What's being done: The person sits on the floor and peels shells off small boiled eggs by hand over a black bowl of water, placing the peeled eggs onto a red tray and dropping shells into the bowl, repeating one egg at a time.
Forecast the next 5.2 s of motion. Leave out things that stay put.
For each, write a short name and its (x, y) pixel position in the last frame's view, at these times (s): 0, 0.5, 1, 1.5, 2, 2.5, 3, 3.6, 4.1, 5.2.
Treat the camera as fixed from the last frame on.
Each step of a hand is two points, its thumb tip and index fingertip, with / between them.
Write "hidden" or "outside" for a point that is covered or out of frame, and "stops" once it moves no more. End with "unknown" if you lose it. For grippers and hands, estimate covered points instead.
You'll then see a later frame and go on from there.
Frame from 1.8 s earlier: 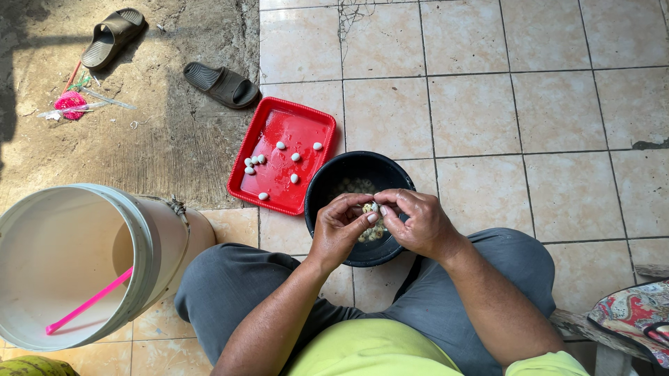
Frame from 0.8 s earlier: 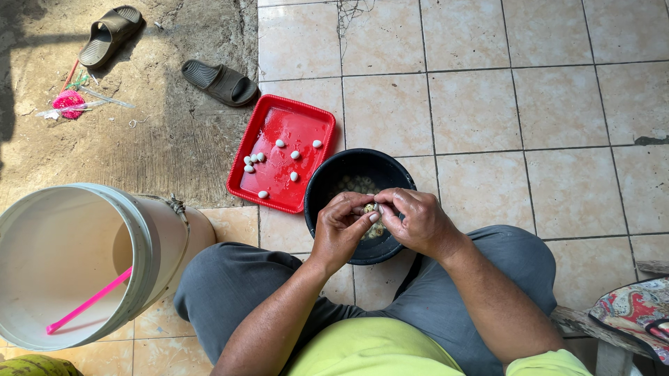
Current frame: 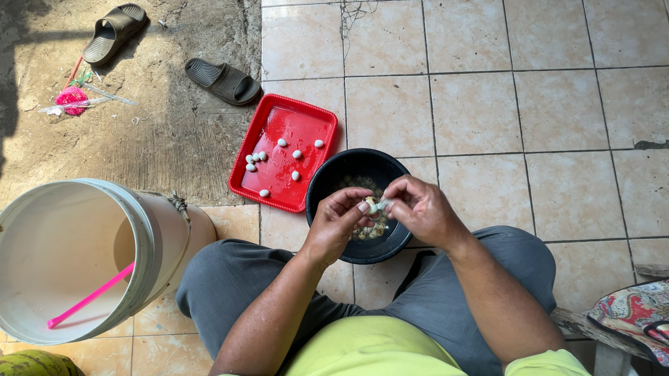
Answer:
small quail egg: (370, 205) (362, 194) (370, 200) (374, 201) (370, 200) (364, 198) (368, 203) (372, 205) (376, 205) (364, 198)
left hand: (364, 204)/(371, 195) (356, 197)/(358, 184) (372, 210)/(370, 198) (376, 211)/(374, 199) (361, 199)/(367, 188) (364, 201)/(369, 187) (377, 211)/(373, 191) (375, 215)/(373, 194) (381, 218)/(384, 191) (363, 200)/(364, 188)
right hand: (390, 203)/(386, 198) (377, 197)/(375, 188) (383, 200)/(378, 190) (383, 199)/(380, 189) (384, 202)/(382, 194) (390, 203)/(389, 196) (377, 203)/(374, 195) (381, 201)/(380, 194) (393, 199)/(390, 192) (373, 202)/(371, 192)

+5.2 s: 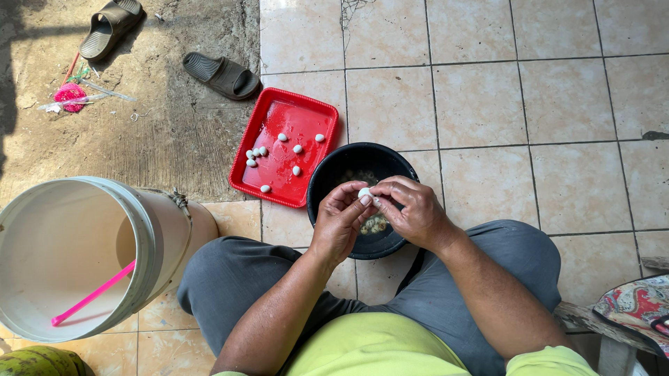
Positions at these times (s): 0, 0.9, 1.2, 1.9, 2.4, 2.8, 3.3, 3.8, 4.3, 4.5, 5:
small quail egg: (365, 195) (370, 199) (370, 200) (372, 198) (367, 193) (369, 198) (369, 195) (304, 155) (296, 162) (293, 164) (285, 170)
left hand: (365, 197)/(366, 185) (376, 203)/(374, 193) (379, 204)/(374, 194) (379, 203)/(376, 192) (371, 201)/(371, 185) (379, 208)/(375, 196) (372, 205)/(376, 189) (299, 153)/(299, 140) (272, 144)/(274, 146) (271, 129)/(262, 131) (356, 174)/(358, 168)
right hand: (374, 200)/(372, 189) (381, 203)/(379, 194) (381, 202)/(380, 193) (381, 196)/(382, 187) (382, 202)/(380, 192) (380, 209)/(381, 197) (388, 200)/(388, 192) (369, 189)/(365, 192) (361, 165)/(357, 165) (356, 164)/(353, 159) (360, 186)/(354, 178)

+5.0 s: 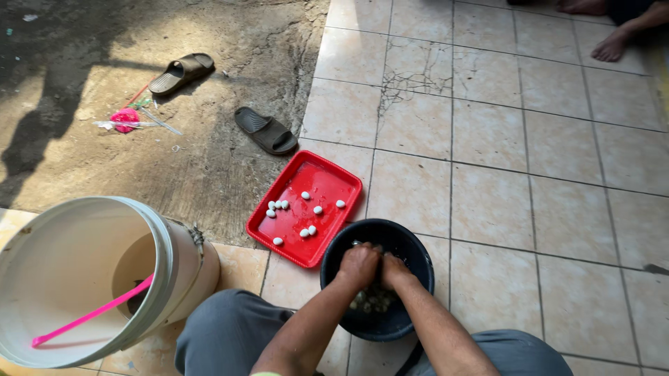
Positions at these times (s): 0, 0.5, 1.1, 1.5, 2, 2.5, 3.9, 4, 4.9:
left hand: (376, 258)/(379, 252) (372, 298)/(373, 288) (378, 318)/(377, 302) (385, 318)/(384, 303) (375, 299)/(372, 283) (385, 281)/(385, 266) (396, 281)/(397, 270) (395, 280)/(398, 267) (398, 286)/(392, 276)
right hand: (377, 270)/(372, 260) (368, 310)/(364, 294) (323, 330)/(320, 293) (348, 290)/(325, 280) (344, 314)/(337, 285) (398, 269)/(394, 267) (407, 270)/(400, 273) (408, 268)/(401, 272) (400, 286)/(401, 275)

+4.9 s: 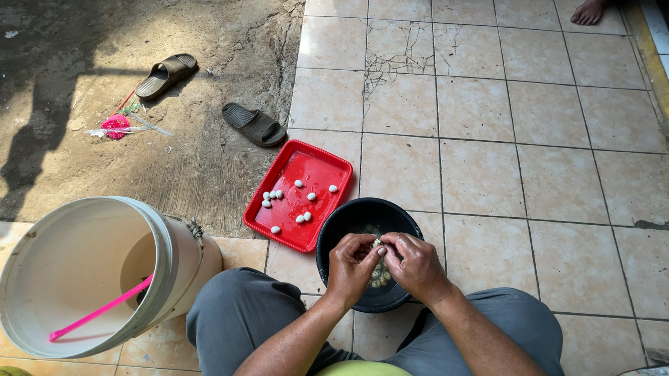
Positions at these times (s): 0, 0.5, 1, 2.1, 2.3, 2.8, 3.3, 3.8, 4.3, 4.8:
left hand: (383, 248)/(378, 240) (364, 238)/(373, 229) (376, 249)/(380, 240) (382, 258)/(388, 241) (384, 259)/(388, 242) (386, 260)/(388, 243) (381, 253)/(386, 240) (385, 256)/(388, 247) (388, 262)/(388, 251) (389, 262)/(391, 250)
right hand: (385, 247)/(385, 238) (398, 242)/(391, 237) (389, 252)/(387, 239) (389, 255)/(387, 247) (393, 256)/(389, 244) (393, 254)/(387, 240) (404, 247)/(396, 241) (389, 252)/(387, 247) (394, 261)/(386, 247) (397, 252)/(394, 245)

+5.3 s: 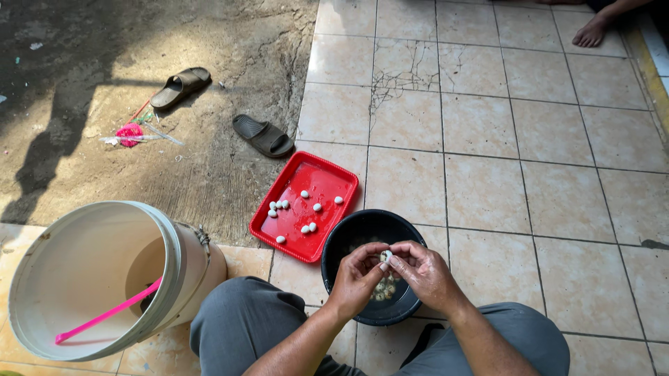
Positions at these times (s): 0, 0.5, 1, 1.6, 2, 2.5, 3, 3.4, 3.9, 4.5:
small quail egg: (386, 257) (386, 261) (388, 265) (371, 245) (384, 257) (392, 261) (391, 262) (394, 263) (385, 259) (392, 260)
left hand: (387, 263)/(389, 250) (388, 263)/(389, 257) (392, 269)/(391, 257) (368, 252)/(371, 238) (383, 266)/(384, 251) (388, 275)/(392, 261) (387, 275)/(391, 261) (389, 278)/(396, 263) (385, 265)/(388, 254) (387, 275)/(395, 260)
right hand: (393, 259)/(387, 252) (395, 259)/(389, 252) (396, 262)/(393, 246) (397, 266)/(396, 263) (394, 261)/(390, 250) (399, 256)/(396, 247) (400, 261)/(394, 250) (401, 262)/(398, 254) (393, 266)/(390, 254) (398, 264)/(393, 251)

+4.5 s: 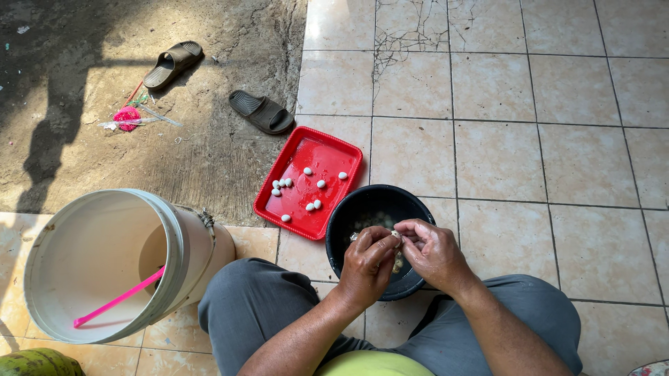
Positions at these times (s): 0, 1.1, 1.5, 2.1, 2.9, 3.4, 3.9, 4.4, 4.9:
small quail egg: (395, 236) (378, 227) (386, 236) (385, 237) (390, 240) (390, 239) (391, 244) (396, 241) (396, 242)
left hand: (390, 252)/(398, 236) (373, 229)/(379, 215) (384, 236)/(385, 224) (379, 232)/(385, 226) (384, 236)/(389, 230) (384, 233)/(392, 229) (388, 236)/(390, 235) (394, 246)/(396, 233) (387, 243)/(395, 231)
right hand: (402, 239)/(397, 225) (405, 246)/(395, 240) (394, 241)/(390, 232) (392, 239)/(391, 230) (401, 236)/(395, 225) (399, 234)/(395, 227) (399, 241)/(392, 231) (403, 235)/(401, 224) (408, 233)/(408, 226)

